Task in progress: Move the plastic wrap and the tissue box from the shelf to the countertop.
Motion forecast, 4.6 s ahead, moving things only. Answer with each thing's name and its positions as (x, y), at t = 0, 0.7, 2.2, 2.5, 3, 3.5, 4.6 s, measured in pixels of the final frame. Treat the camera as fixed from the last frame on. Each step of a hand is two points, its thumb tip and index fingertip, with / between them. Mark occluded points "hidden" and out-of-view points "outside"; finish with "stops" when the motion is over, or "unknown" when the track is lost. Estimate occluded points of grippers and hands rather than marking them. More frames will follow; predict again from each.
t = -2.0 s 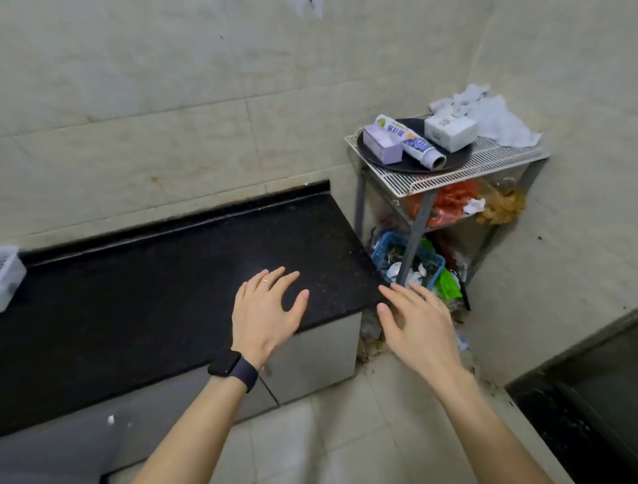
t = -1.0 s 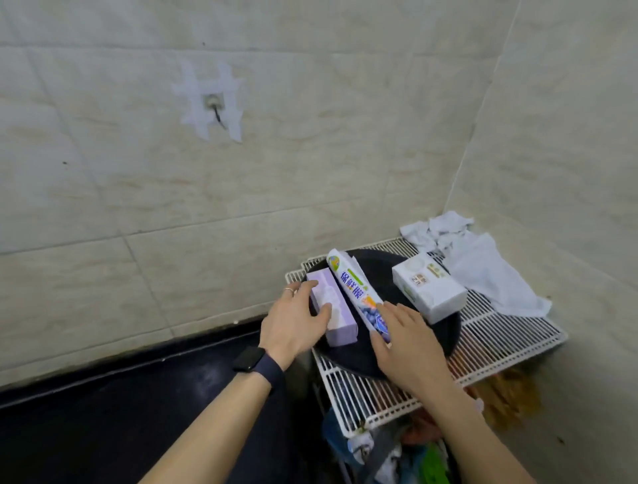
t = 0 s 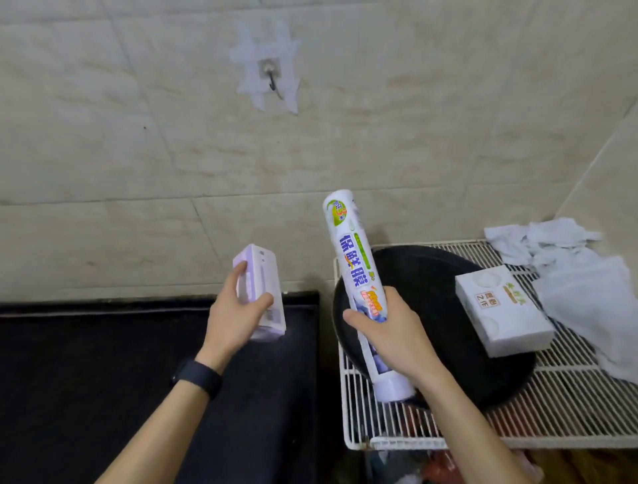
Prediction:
light purple cardboard box: (260, 291) (94, 453) (67, 422) (67, 422) (67, 422) (67, 422) (47, 424)
printed plastic wrap package: (365, 291) (146, 446) (129, 392) stops
white rectangular tissue pack: (503, 310) (503, 310) (503, 310) (503, 310) (495, 301) (434, 291) (198, 413)
left hand: (267, 295)/(246, 262) (120, 468)/(111, 428) (241, 371)/(245, 338) (356, 329)/(358, 292) (392, 344)/(393, 312) (355, 338)/(360, 304) (97, 457)/(103, 427)
right hand: (346, 312)/(362, 301) (166, 468)/(193, 456) (276, 380)/(283, 354) (438, 333)/(455, 307) (479, 331)/(500, 307) (431, 309)/(447, 280) (190, 449)/(199, 414)

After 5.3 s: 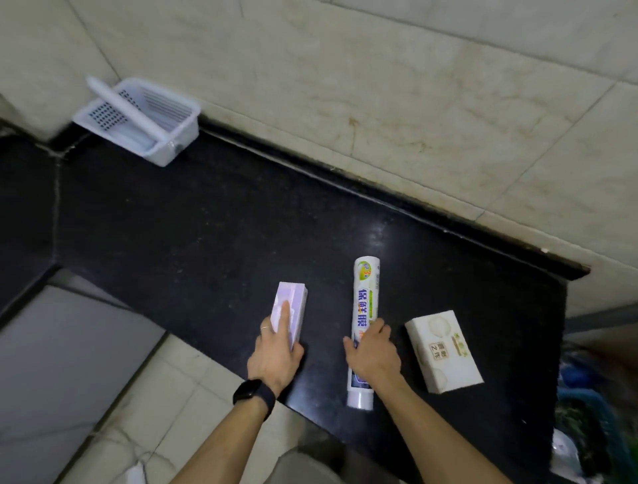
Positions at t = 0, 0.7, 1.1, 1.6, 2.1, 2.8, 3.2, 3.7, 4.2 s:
light purple cardboard box: (289, 314) (216, 328) outside outside outside (15, 170) (23, 161) (26, 163) (30, 174)
printed plastic wrap package: (364, 327) (344, 328) (148, 287) outside (3, 194) (67, 176) (73, 172) (62, 167) (73, 176)
left hand: (300, 341)/(283, 302) (235, 345)/(206, 308) (40, 332)/outside outside outside (26, 186)/(7, 163) (30, 174)/(14, 155) (22, 173)/(19, 162) (86, 181)/(94, 157)
right hand: (344, 336)/(376, 325) (332, 336)/(344, 313) (165, 301)/(183, 255) outside/(11, 220) (11, 216)/(34, 187) (62, 189)/(85, 178) (60, 189)/(86, 170) (39, 178)/(74, 158) (100, 208)/(115, 194)

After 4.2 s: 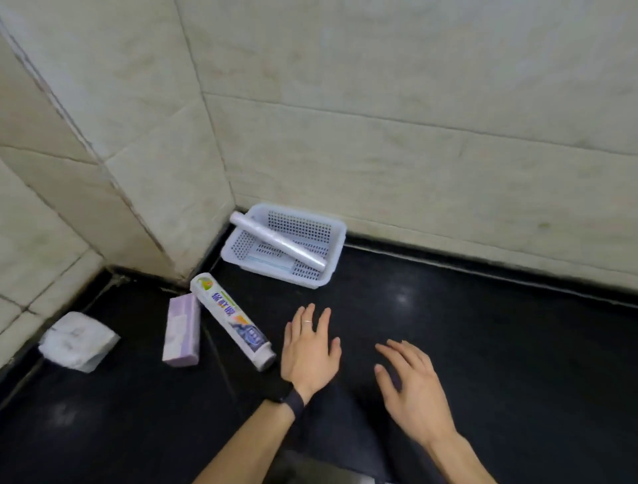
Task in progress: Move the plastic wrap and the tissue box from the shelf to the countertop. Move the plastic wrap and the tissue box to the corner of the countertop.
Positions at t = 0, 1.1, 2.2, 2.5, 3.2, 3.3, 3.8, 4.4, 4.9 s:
white rectangular tissue pack: outside outside outside outside outside outside (163, 407) (107, 385) (114, 385)
left hand: (337, 337)/(326, 306) outside outside/(633, 419) outside/(534, 479) outside outside (136, 482)/(100, 466) (131, 451)/(106, 444) (128, 447)/(96, 443)
right hand: (377, 369)/(378, 347) outside outside outside/(634, 428) outside/(359, 478) outside/(323, 451) (174, 439)/(157, 373) (114, 409)/(100, 365) (116, 400)/(118, 363)

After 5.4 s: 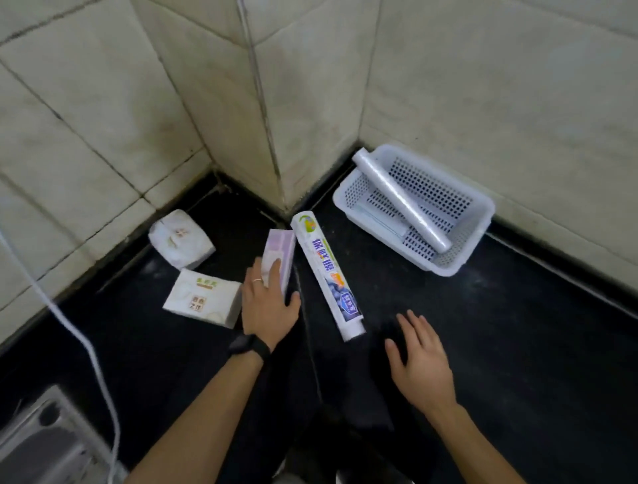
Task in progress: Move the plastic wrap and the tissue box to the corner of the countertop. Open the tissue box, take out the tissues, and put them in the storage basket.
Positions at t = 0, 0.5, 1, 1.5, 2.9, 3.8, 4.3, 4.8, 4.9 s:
light purple cardboard box: (277, 261) (284, 290) (407, 349) (425, 350) (439, 344) (451, 337) (441, 357) (451, 344) (448, 341)
clear bluish tissue packet: hidden hidden hidden hidden hidden (474, 343) (471, 350) (468, 355) (467, 355)
left hand: (296, 294)/(274, 263) (299, 316)/(269, 307) (388, 389)/(389, 341) (426, 377)/(434, 326) (458, 380)/(456, 324) (478, 379)/(473, 302) (480, 402)/(473, 317) (454, 372)/(471, 313) (458, 373)/(476, 314)
right hand: (391, 341)/(400, 320) (399, 363)/(413, 333) (444, 350)/(445, 327) (454, 369)/(453, 353) (499, 360)/(490, 363) (485, 377)/(491, 351) (478, 377)/(510, 341) (491, 378)/(501, 352) (473, 372)/(478, 343)

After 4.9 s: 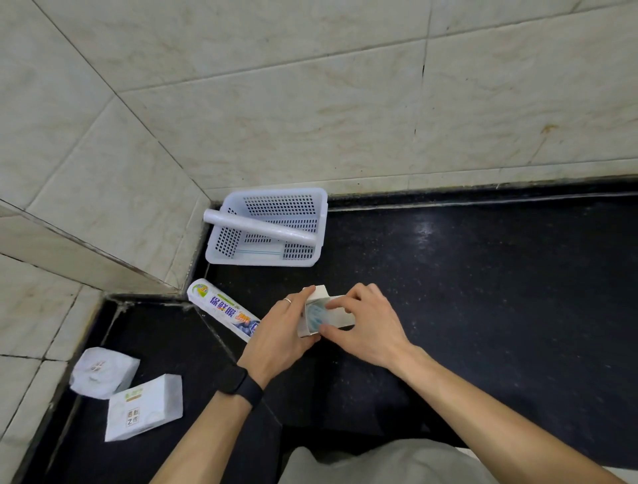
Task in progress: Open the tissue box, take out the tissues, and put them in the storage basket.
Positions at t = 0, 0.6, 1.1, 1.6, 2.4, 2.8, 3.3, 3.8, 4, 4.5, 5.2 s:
light purple cardboard box: (312, 312) (300, 314) (302, 320) (290, 322) (292, 323) (326, 330) stops
clear bluish tissue packet: (318, 314) (325, 316) (336, 320) (333, 318) (364, 308) (422, 301) (360, 310) (326, 291) (302, 298) (268, 278) (288, 255)
left hand: (322, 331)/(311, 281) (320, 332)/(320, 281) (324, 335)/(322, 285) (318, 329)/(320, 284) (323, 319)/(320, 281) (360, 327)/(351, 291) (350, 298)/(341, 284) (290, 268)/(294, 284) (267, 272)/(268, 288) (218, 253)/(225, 263) (231, 253)/(214, 243)
right hand: (319, 325)/(324, 301) (312, 321)/(320, 321) (346, 312)/(349, 317) (333, 339)/(343, 279) (386, 309)/(383, 306) (451, 314)/(444, 309) (379, 309)/(372, 308) (345, 261)/(342, 276) (313, 278)/(318, 272) (269, 274)/(270, 272) (291, 247)/(294, 245)

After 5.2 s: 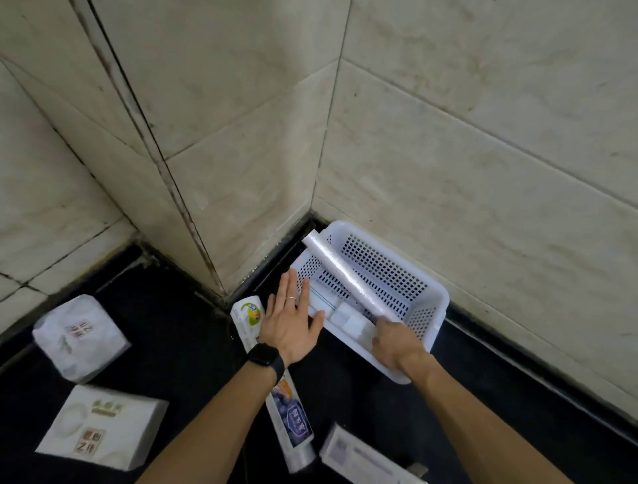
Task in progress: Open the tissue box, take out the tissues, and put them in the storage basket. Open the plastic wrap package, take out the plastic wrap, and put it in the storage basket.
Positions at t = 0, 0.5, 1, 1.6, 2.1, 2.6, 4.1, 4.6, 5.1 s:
printed plastic wrap package: (276, 384) (276, 384) (278, 385) (269, 394) outside outside outside (310, 476) (310, 476)
thick white plastic wrap roll: hidden hidden hidden hidden hidden hidden outside outside (515, 444)
left hand: (321, 310)/(302, 276) (321, 310)/(304, 277) (265, 352)/(272, 314) (247, 419)/(270, 407) outside/(336, 434) outside/(432, 468) (356, 463)/(343, 396) outside/(461, 414) (427, 427)/(417, 420)
right hand: (380, 337)/(378, 329) (377, 338)/(378, 326) (372, 355)/(375, 336) (375, 412)/(397, 370) outside/(420, 454) outside outside outside (520, 460)/(514, 437)

